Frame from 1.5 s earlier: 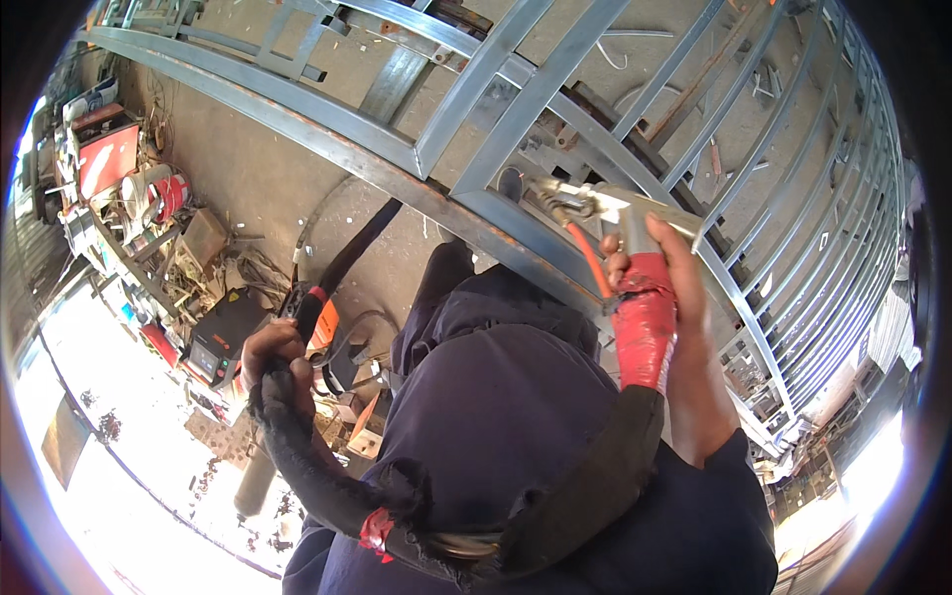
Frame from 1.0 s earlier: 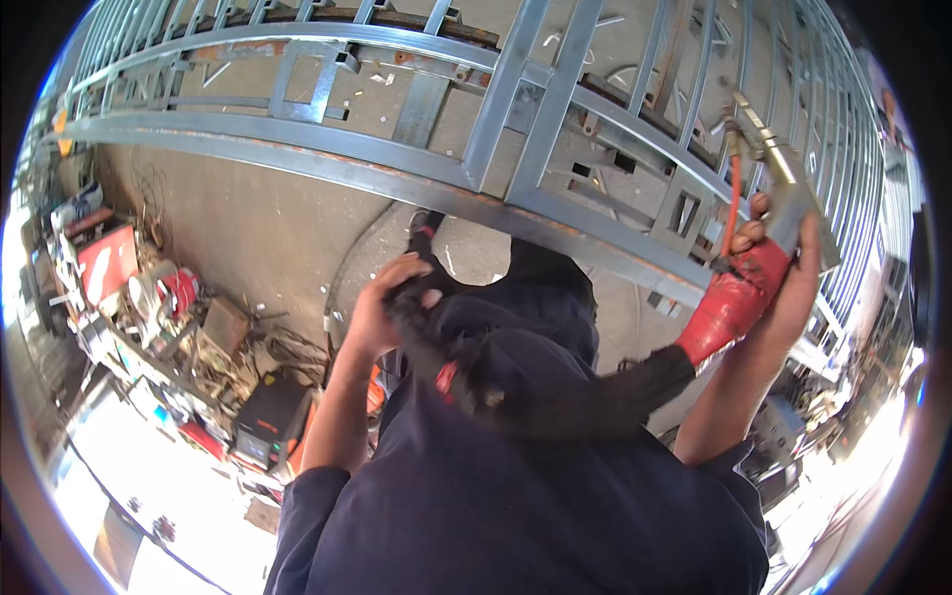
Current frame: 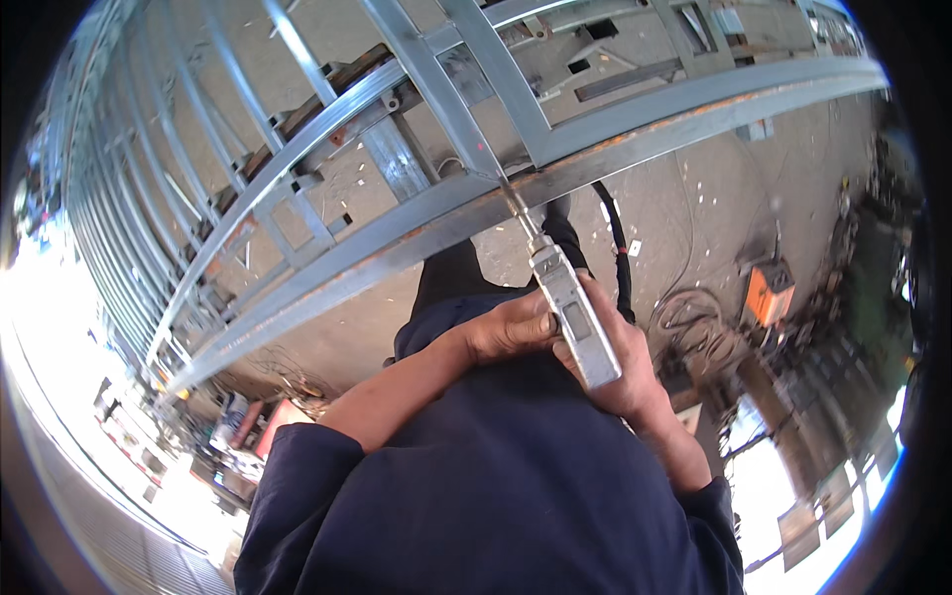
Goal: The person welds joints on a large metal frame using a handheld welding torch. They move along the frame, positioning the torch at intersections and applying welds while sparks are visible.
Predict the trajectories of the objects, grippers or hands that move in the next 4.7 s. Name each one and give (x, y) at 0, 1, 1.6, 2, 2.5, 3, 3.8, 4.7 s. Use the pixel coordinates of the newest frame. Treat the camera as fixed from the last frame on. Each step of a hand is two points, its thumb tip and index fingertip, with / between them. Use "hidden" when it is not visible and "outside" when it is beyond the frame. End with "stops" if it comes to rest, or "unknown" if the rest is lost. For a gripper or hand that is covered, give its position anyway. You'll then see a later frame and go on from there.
silver handheld welding torch with red-taped grip and black cable: (570, 305) (495, 323) (494, 320) (510, 330) (557, 287) (539, 277) (538, 280) (538, 287)
left hand: (551, 324)/(587, 282) (480, 329)/(516, 302) (478, 314)/(520, 308) (492, 336)/(529, 308) (537, 267)/(560, 279) (519, 257)/(549, 284) stops
right hand: (558, 351)/(583, 276) (464, 351)/(513, 299) (461, 350)/(514, 296) (473, 355)/(529, 305) (512, 308)/(569, 261) (495, 296)/(561, 248) (491, 298)/(558, 250) (491, 308)/(557, 257)

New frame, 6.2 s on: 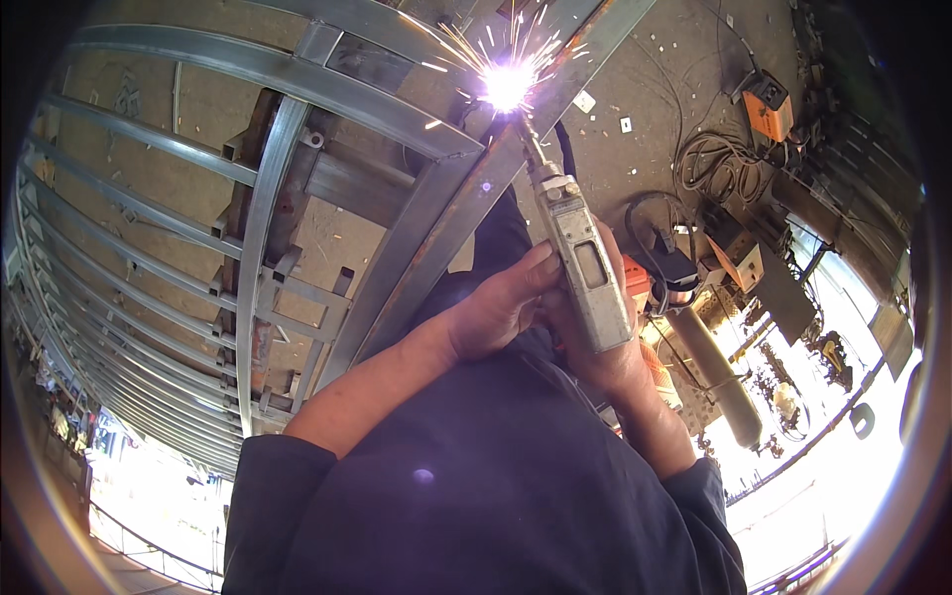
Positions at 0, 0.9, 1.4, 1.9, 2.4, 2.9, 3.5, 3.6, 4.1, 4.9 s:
silver handheld welding torch with red-taped grip and black cable: (583, 259) (586, 262) (579, 261) (577, 264) (580, 266) (583, 270) (583, 274) (584, 274) (584, 277) (591, 283)
left hand: (555, 252)/(589, 246) (557, 257)/(585, 247) (548, 254)/(590, 248) (547, 257)/(590, 252) (549, 256)/(589, 253) (551, 259)/(595, 253) (556, 268)/(593, 253) (557, 268)/(594, 255) (553, 273)/(590, 257) (562, 281)/(587, 268)
right hand: (545, 304)/(582, 224) (547, 304)/(586, 227) (541, 306)/(583, 226) (540, 306)/(579, 227) (540, 309)/(578, 230) (538, 312)/(577, 239) (533, 325)/(578, 245) (532, 328)/(579, 248) (537, 330)/(577, 254) (550, 325)/(581, 251)

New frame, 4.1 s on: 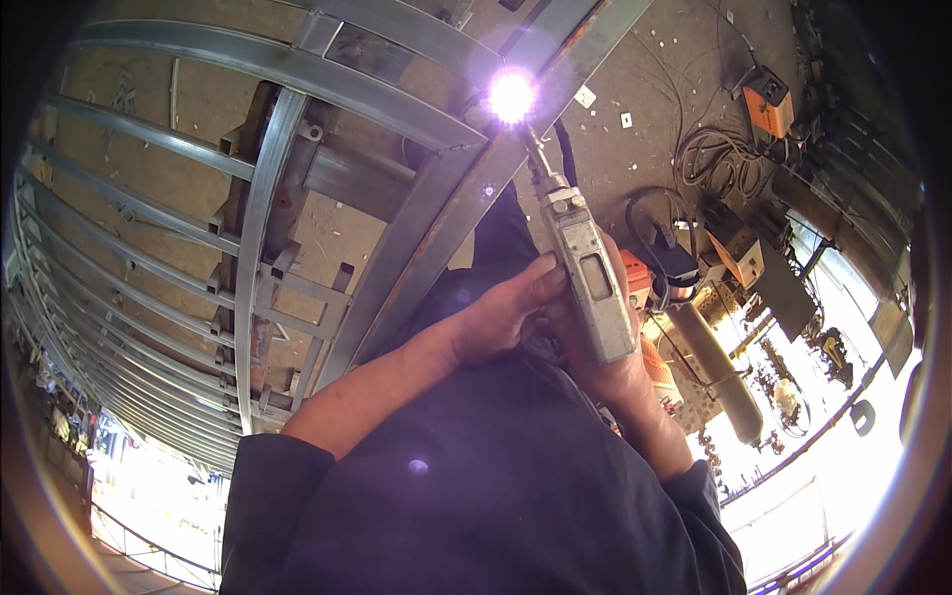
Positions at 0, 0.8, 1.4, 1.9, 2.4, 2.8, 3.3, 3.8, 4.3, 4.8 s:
silver handheld welding torch with red-taped grip and black cable: (589, 271) (596, 277) (599, 256) (600, 254) (598, 257) (611, 265) (618, 247) (624, 241) (620, 246) (621, 253)
left hand: (559, 266)/(595, 251) (567, 275)/(591, 262) (574, 253)/(587, 243) (572, 247)/(592, 241) (570, 253)/(592, 245) (584, 262)/(599, 249) (589, 245)/(601, 243) (603, 238)/(614, 236) (600, 242)/(609, 242) (597, 247)/(608, 249)
right hand: (541, 325)/(581, 247) (555, 320)/(586, 244) (560, 301)/(589, 223) (556, 308)/(588, 228) (557, 313)/(587, 234) (567, 313)/(590, 240) (580, 297)/(588, 240) (594, 300)/(604, 233) (586, 303)/(597, 239) (595, 293)/(591, 264)

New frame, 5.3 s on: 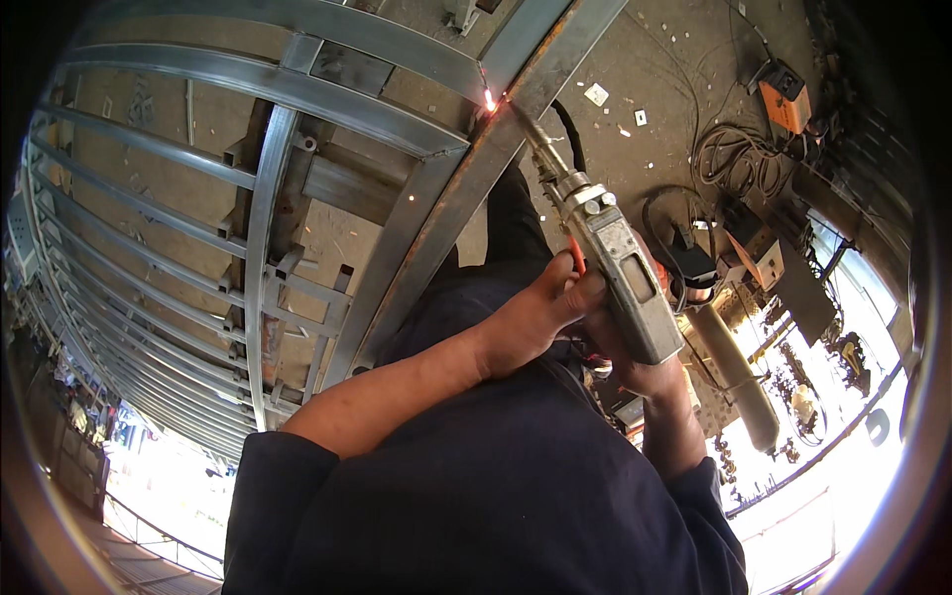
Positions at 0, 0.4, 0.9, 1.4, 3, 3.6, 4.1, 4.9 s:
silver handheld welding torch with red-taped grip and black cable: (623, 271) (675, 261) (800, 111) outside outside outside outside outside
left hand: (596, 274)/(605, 263) (646, 283)/(648, 237) (683, 202)/(673, 223) (603, 90)/(588, 78) outside outside outside outside
right hand: (585, 314)/(588, 265) (632, 328)/(675, 216) (798, 169)/(780, 80) outside outside outside outside/(510, 2) outside

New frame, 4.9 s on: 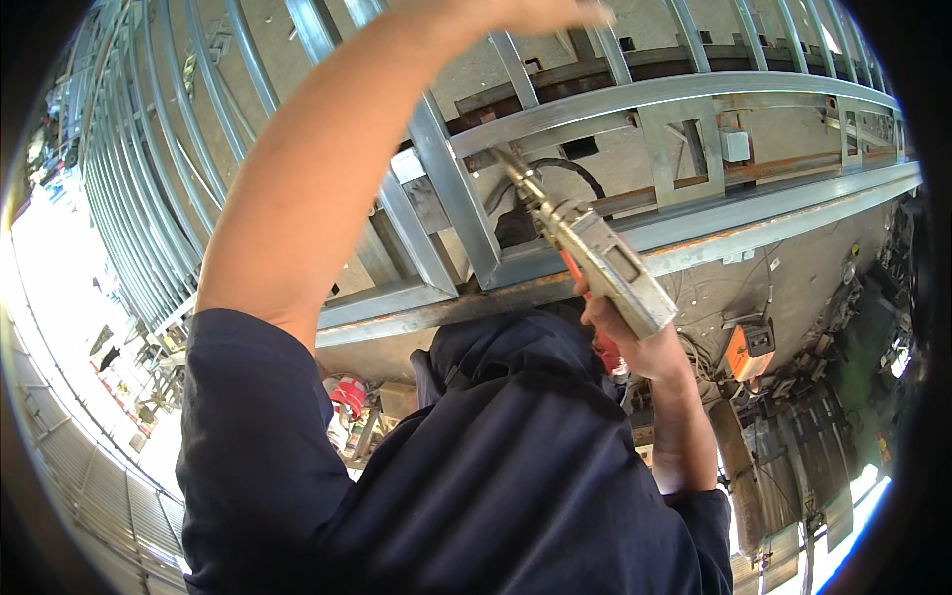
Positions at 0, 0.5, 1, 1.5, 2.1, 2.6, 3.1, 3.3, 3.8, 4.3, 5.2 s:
silver handheld welding torch with red-taped grip and black cable: (607, 268) (787, 313) (878, 283) (760, 174) (597, 198) (597, 212) (596, 211) (596, 211) (599, 213) (599, 212) (600, 193)
left hand: (606, 22)/(571, 12) (485, 212)/(491, 201) (701, 349)/(723, 305) (678, 349)/(678, 312) (653, 353)/(645, 344) (651, 358)/(640, 349) (649, 356)/(641, 347) (649, 359)/(642, 350) (650, 359)/(642, 349) (650, 359)/(641, 349) (650, 352)/(644, 343)
right hand: (589, 303)/(598, 245) (754, 348)/(756, 288) (883, 384)/(845, 299) (794, 273)/(749, 229) (585, 245)/(573, 236) (579, 256)/(572, 250) (577, 256)/(568, 243) (580, 255)/(572, 248) (581, 259)/(573, 253) (577, 258)/(571, 251) (577, 238)/(568, 228)

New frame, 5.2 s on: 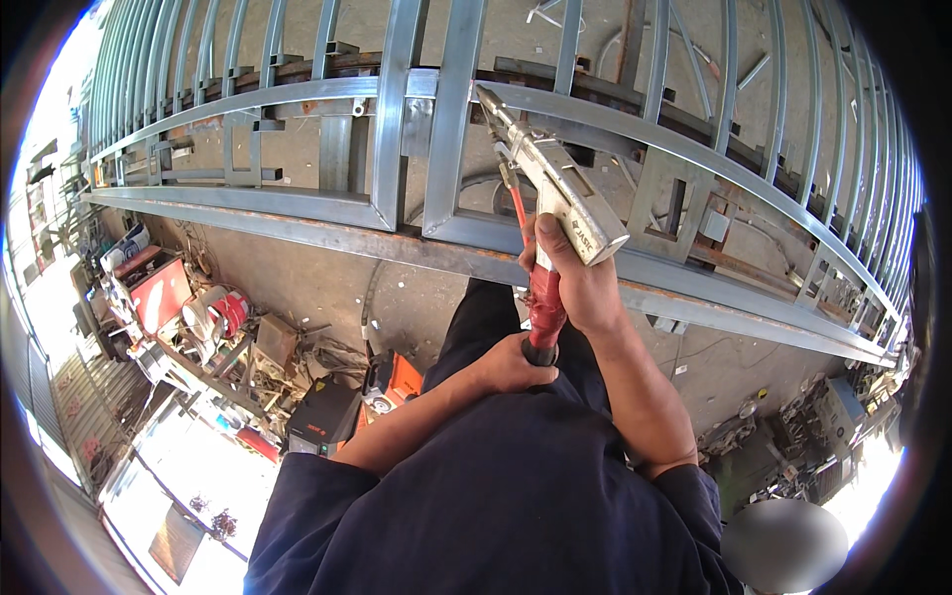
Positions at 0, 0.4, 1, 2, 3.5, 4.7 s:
silver handheld welding torch with red-taped grip and black cable: (571, 198) (567, 195) (565, 191) hidden (692, 82) hidden
left hand: (553, 374)/(551, 364) (553, 373)/(548, 362) (551, 370)/(549, 359) (661, 373)/(673, 345) (571, 38)/(554, 26) (572, 39)/(550, 29)

